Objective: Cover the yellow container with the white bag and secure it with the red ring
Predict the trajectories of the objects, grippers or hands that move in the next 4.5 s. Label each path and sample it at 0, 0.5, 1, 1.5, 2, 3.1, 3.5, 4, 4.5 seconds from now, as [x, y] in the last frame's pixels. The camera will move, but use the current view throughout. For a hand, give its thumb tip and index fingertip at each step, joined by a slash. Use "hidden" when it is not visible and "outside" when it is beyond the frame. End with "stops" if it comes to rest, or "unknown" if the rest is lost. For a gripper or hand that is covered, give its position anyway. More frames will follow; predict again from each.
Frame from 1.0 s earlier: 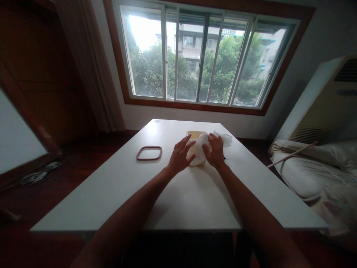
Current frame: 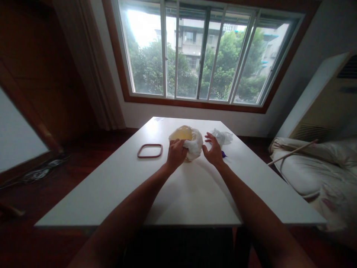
yellow container: [185, 144] [184, 145] [193, 156] [207, 150] [207, 151] [194, 149] [191, 146] stops
white plastic bag: [188, 144] [190, 143] [196, 149] [145, 144] hidden [130, 154] stops
white plastic bag: [222, 137] [222, 137] [222, 137] [222, 137] [222, 137] [222, 137] [222, 137] [223, 138] [216, 153]
left hand: [184, 146]/[189, 143] [187, 149]/[192, 146] [192, 158]/[199, 156] [120, 135]/[119, 131] unknown
right hand: [204, 145]/[207, 134] [201, 145]/[201, 146] [204, 146]/[203, 143] [218, 143]/[218, 138] [218, 143]/[218, 139] [209, 141]/[206, 142] [213, 148]/[215, 144] [211, 146]/[213, 143] [214, 150]/[211, 139]

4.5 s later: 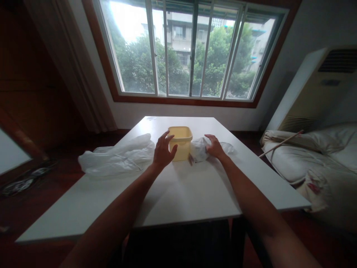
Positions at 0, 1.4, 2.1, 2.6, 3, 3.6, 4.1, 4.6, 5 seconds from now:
yellow container: [180, 143] [181, 145] [182, 148] [186, 146] [186, 146] [186, 147] [183, 153] stops
white plastic bag: [206, 149] [212, 132] [198, 138] [198, 135] [198, 137] [203, 140] [191, 153] [188, 158] [191, 154]
left hand: [177, 145]/[174, 136] [181, 152]/[166, 134] [188, 158]/[181, 135] [190, 159]/[181, 134] [190, 160]/[182, 135] [184, 160]/[173, 132] [183, 144]/[184, 137] [185, 145]/[186, 141] [181, 140]/[180, 141]
right hand: [208, 146]/[203, 135] [222, 132]/[219, 130] [206, 141]/[202, 140] [197, 146]/[192, 143] [197, 144]/[194, 140] [202, 136]/[204, 137] [191, 142]/[189, 144] [190, 145]/[189, 144] [193, 141]/[193, 142]

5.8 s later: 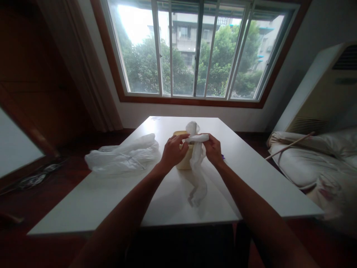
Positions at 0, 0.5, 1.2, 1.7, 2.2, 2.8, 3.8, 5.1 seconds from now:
white plastic bag: [196, 156] [202, 153] [201, 145] [198, 137] [197, 138] [189, 134] [172, 139] [199, 146]
left hand: [185, 143]/[189, 137] [186, 146]/[191, 141] [180, 139]/[181, 139] [177, 136]/[176, 131] [184, 141]/[184, 141] [157, 135]/[154, 133] [145, 132]/[140, 128] [187, 154]/[185, 156]
right hand: [202, 138]/[199, 137] [210, 134]/[206, 139] [211, 135]/[208, 135] [216, 135]/[215, 132] [202, 138]/[201, 131] [224, 137]/[225, 135] [207, 139]/[208, 135] [209, 140]/[209, 141]

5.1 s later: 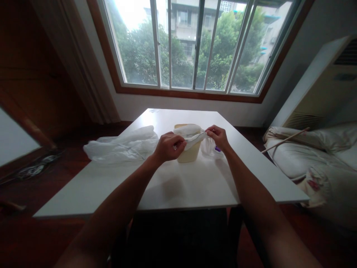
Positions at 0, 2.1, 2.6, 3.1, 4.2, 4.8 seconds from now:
white plastic bag: [123, 147] [123, 147] [123, 147] [123, 147] [141, 144] [122, 145]
white plastic bag: [197, 138] [185, 142] [190, 144] [194, 144] stops
left hand: [185, 144]/[183, 146] [169, 132]/[170, 130] [187, 160]/[187, 152] unknown
right hand: [207, 132]/[207, 133] [198, 156]/[193, 149] unknown

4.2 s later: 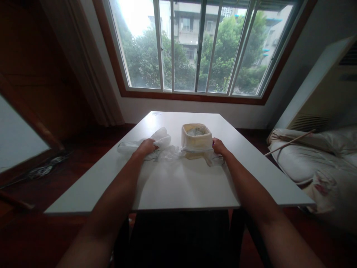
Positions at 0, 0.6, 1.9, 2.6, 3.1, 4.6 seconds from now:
white plastic bag: [144, 144] [127, 146] [130, 145] stops
red ring: hidden [163, 143] [182, 120] [188, 129] [188, 129] [189, 127]
left hand: [158, 147]/[157, 146] [155, 145]/[145, 136] [175, 132]/[175, 132] [181, 137]/[180, 134] [182, 137]/[180, 134] [180, 136]/[181, 129]
right hand: [211, 145]/[208, 144] [210, 146]/[208, 145] [202, 137]/[199, 131] [201, 136]/[198, 128] stops

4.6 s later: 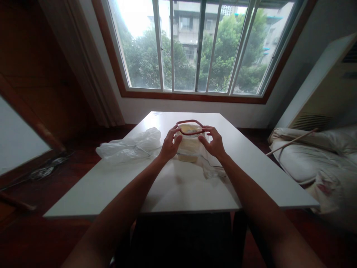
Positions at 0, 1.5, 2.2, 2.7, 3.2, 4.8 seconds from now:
small purple object: hidden hidden hidden [216, 147] [216, 147] [173, 143]

